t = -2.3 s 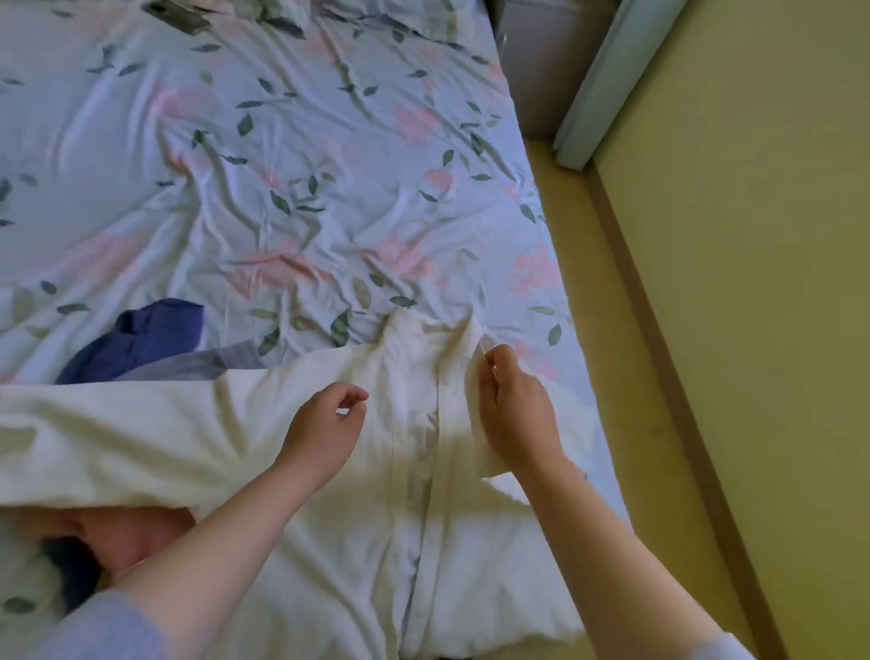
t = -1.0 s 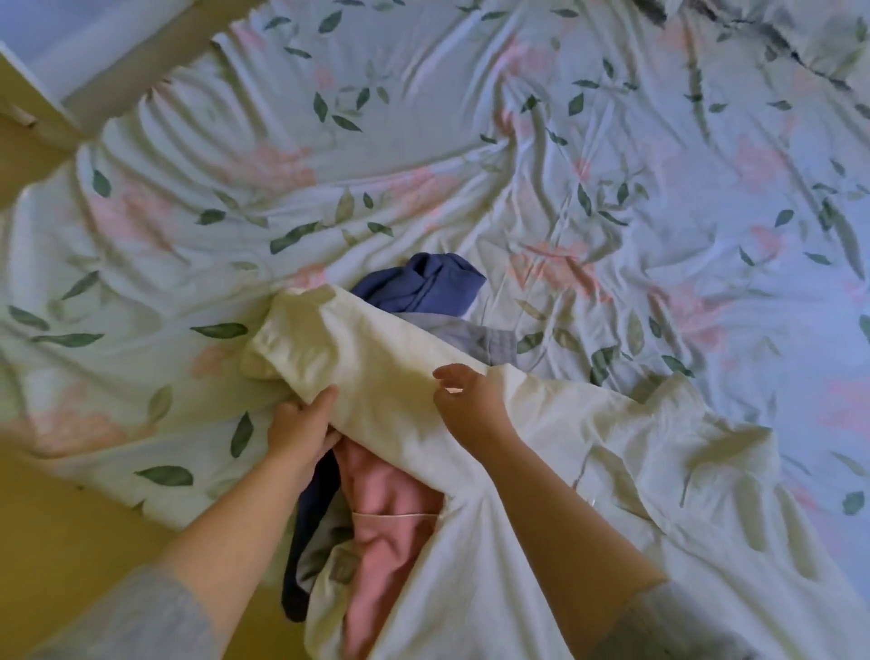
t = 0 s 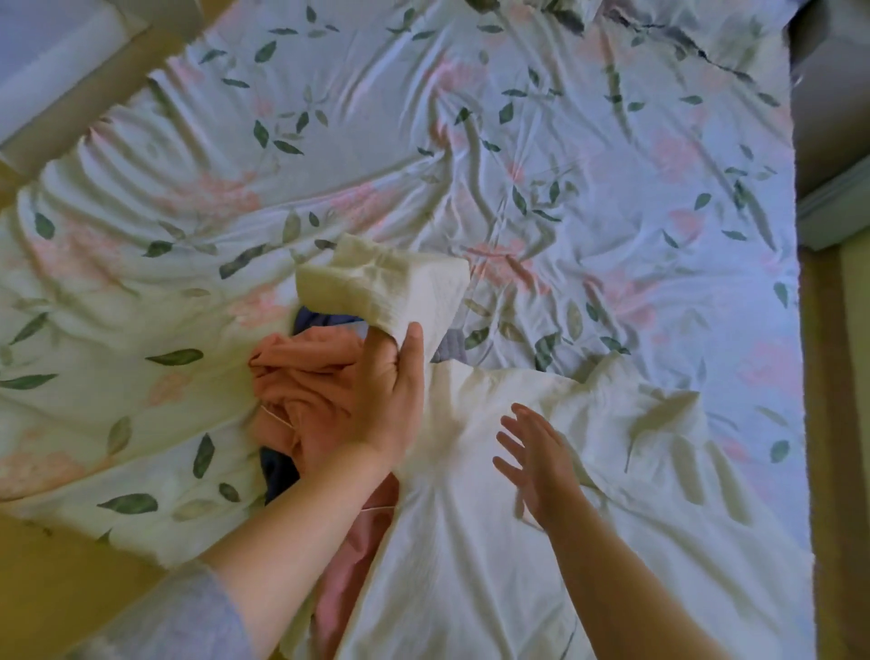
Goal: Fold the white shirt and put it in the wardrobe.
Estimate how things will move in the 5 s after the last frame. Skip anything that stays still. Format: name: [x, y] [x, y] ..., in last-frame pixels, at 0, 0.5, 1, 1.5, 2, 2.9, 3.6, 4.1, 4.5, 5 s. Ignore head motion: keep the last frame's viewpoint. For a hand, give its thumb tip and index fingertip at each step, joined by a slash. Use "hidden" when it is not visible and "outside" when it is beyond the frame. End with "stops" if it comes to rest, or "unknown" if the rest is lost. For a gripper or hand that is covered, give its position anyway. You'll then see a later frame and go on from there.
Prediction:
white shirt: [551, 538] [557, 557] [534, 544] [534, 556] [527, 553] [530, 554] [522, 548] [548, 520] [622, 391] [614, 398]
left hand: [438, 341]/[420, 356] [664, 526]/[666, 470] [603, 529]/[594, 486] [601, 514]/[594, 477] [565, 439]/[564, 413] [591, 451]/[577, 375] [567, 456]/[547, 413] [611, 410]/[607, 391] [728, 254]/[701, 237] [696, 263]/[679, 247]
right hand: [517, 416]/[511, 409] [758, 509]/[726, 499] [700, 529]/[710, 528] [714, 600]/[721, 582] [690, 521]/[693, 525] [681, 517]/[747, 480] [679, 523]/[720, 476] [742, 495]/[752, 484] outside [844, 340]/[868, 350]

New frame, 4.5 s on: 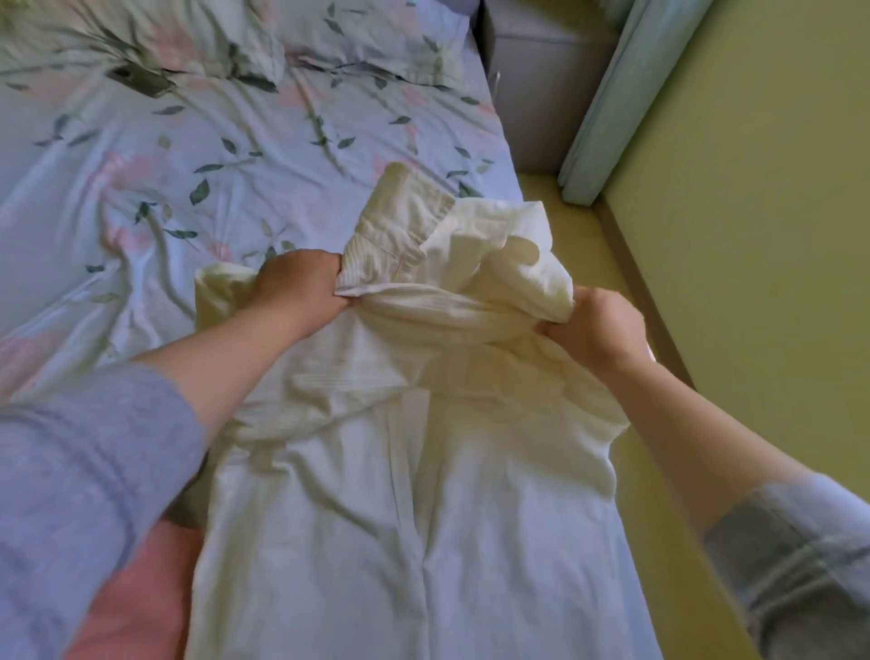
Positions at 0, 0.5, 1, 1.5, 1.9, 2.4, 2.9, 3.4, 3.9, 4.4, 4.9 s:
white shirt: [415, 435] [416, 432] [411, 558] [410, 559] [405, 560] [402, 563] [408, 551] [420, 539] [414, 538] [410, 540] [407, 537]
left hand: [363, 292]/[336, 283] [358, 306]/[332, 297] [315, 562]/[308, 532] [357, 641]/[368, 594] [398, 581]/[400, 552] [451, 573]/[457, 543] [473, 492]/[467, 446] [475, 493]/[473, 449] [420, 452]/[417, 424] [256, 470]/[234, 495] [255, 479]/[208, 490]
right hand: [534, 323]/[552, 312] [527, 326]/[549, 327] [541, 574]/[545, 513] [522, 623]/[524, 609] [585, 568]/[617, 574] [612, 573]/[616, 585] [577, 433]/[565, 460] [578, 422]/[578, 437] [561, 425]/[590, 395] [375, 445]/[380, 420] [372, 451]/[384, 410]

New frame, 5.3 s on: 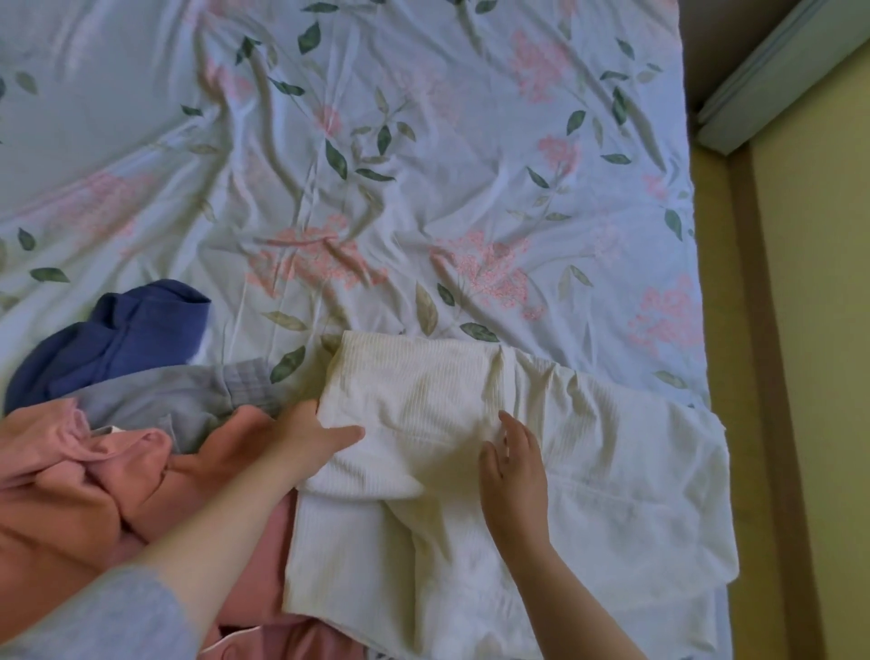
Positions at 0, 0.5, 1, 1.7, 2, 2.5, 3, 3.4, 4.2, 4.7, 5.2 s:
white shirt: [503, 504] [519, 518] [552, 558] [721, 628] [690, 571] [612, 543] [635, 551] [619, 538] [614, 537] [634, 546] [768, 640]
left hand: [368, 428]/[341, 416] [381, 434]/[367, 405] [446, 489]/[435, 453] [776, 551]/[760, 555] [782, 560]/[767, 551] [596, 514]/[609, 511] [570, 506]/[557, 485] [540, 473]/[510, 471] [520, 503]/[530, 513] [581, 566]/[545, 535] [660, 558]/[647, 551]
right hand: [491, 444]/[503, 409] [484, 475]/[480, 466] [571, 559]/[567, 534] [834, 657]/[798, 628] [852, 659]/[821, 634] [717, 542]/[716, 529] [764, 518]/[760, 542] [766, 509]/[743, 517] [708, 554]/[719, 560] [704, 591]/[702, 590] outside

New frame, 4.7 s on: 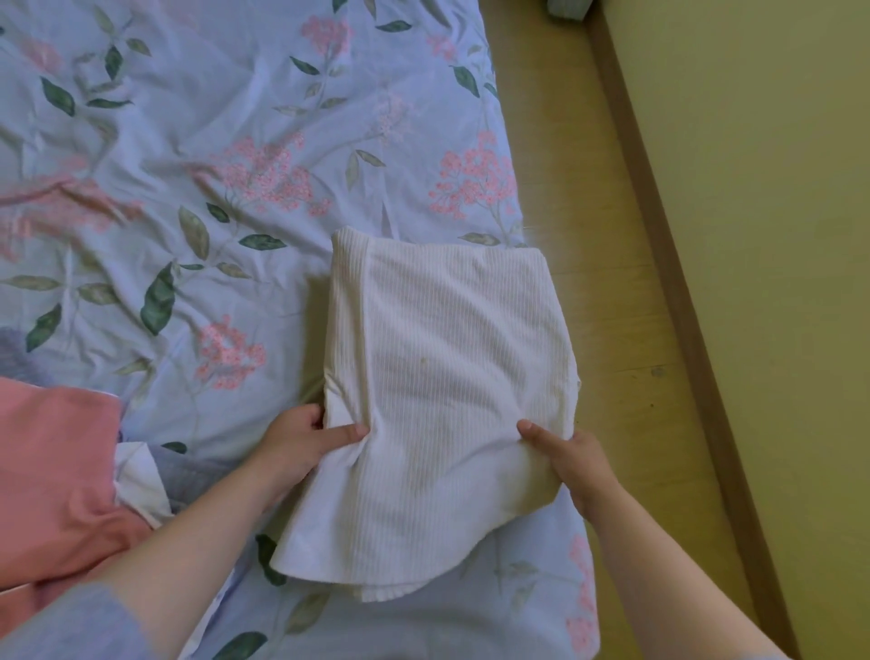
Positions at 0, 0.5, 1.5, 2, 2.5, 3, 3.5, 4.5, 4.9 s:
white shirt: [442, 401] [437, 419] [395, 486] [392, 494] [395, 489] [384, 484] [389, 480] [375, 481] [370, 493]
left hand: [367, 431]/[356, 418] [302, 369]/[289, 366] [313, 422]/[282, 399] [310, 498]/[320, 466] [282, 453]/[285, 467] [277, 456]/[246, 389] [377, 486]/[363, 420] [311, 514]/[313, 544] [321, 479]/[351, 484]
right hand: [516, 423]/[526, 426] [601, 383]/[612, 356] [504, 427]/[518, 450] [501, 428]/[516, 457] [483, 451]/[482, 456] [469, 481]/[481, 507] [421, 448]/[450, 401] [400, 430]/[435, 370] [387, 451]/[422, 426]

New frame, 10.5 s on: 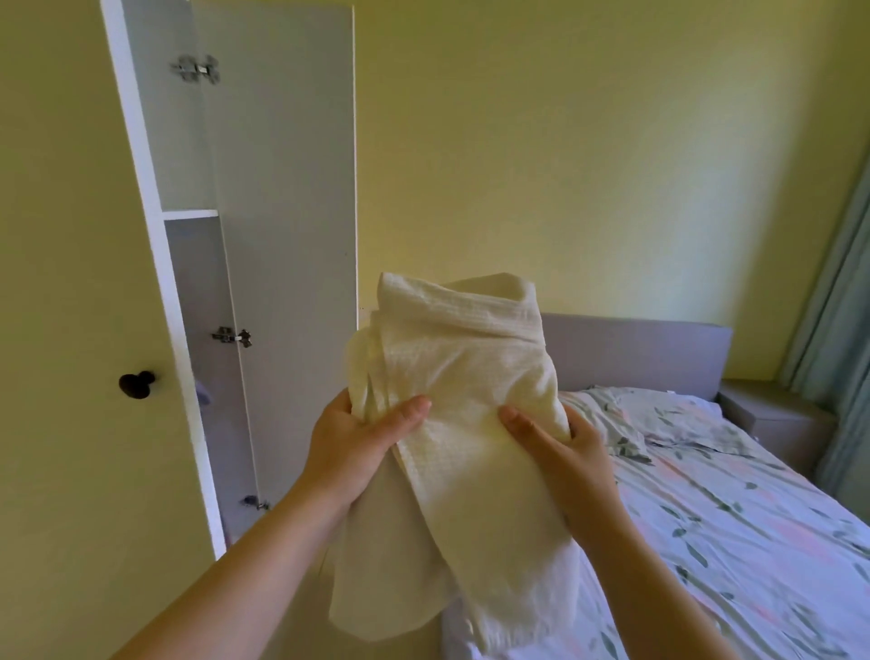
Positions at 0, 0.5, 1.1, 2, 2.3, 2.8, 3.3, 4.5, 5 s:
white shirt: [459, 456] [452, 343] [374, 275] [213, 217] [185, 199] [173, 214] [179, 210] [143, 189] [119, 186]
left hand: [428, 405]/[413, 394] [431, 312]/[421, 312] [358, 251]/[346, 255] [197, 191]/[184, 185] [163, 173]/[153, 170] [201, 207]/[168, 185] [198, 218]/[163, 200] [158, 207]/[150, 193] [139, 203]/[115, 182]
right hand: [506, 410]/[516, 407] [479, 316]/[488, 317] [393, 255]/[398, 258] [232, 199]/[228, 199] [202, 180]/[201, 184] [163, 183]/[169, 194] [215, 255]/[204, 212] [185, 200]/[174, 194] [155, 201]/[160, 211]

